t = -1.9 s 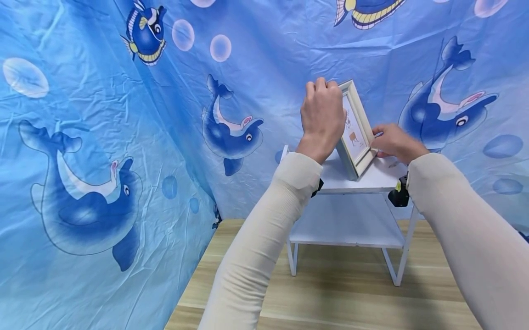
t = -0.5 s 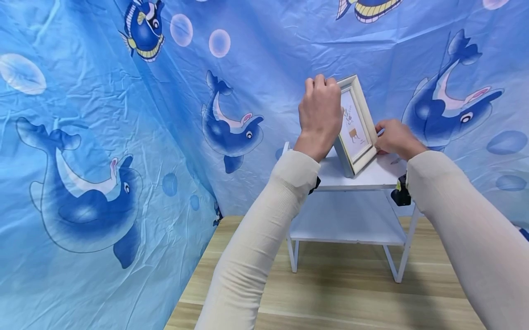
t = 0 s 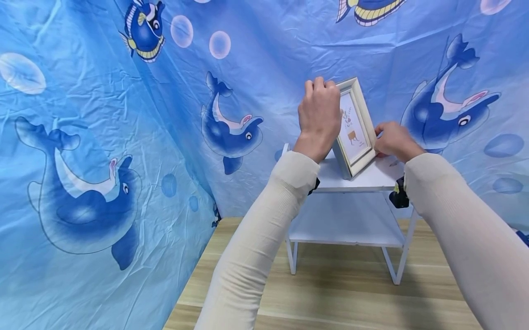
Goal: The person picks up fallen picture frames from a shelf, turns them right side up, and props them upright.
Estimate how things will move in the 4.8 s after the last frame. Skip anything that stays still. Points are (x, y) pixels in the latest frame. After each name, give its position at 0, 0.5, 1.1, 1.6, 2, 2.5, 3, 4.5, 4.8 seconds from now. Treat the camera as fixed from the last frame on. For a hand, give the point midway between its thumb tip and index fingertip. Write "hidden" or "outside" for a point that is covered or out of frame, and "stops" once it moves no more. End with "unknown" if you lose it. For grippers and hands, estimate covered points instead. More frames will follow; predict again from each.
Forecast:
left hand: (330, 94) (328, 93) (326, 93) (324, 92) (323, 91) (320, 91) (317, 89) (313, 86) (313, 86)

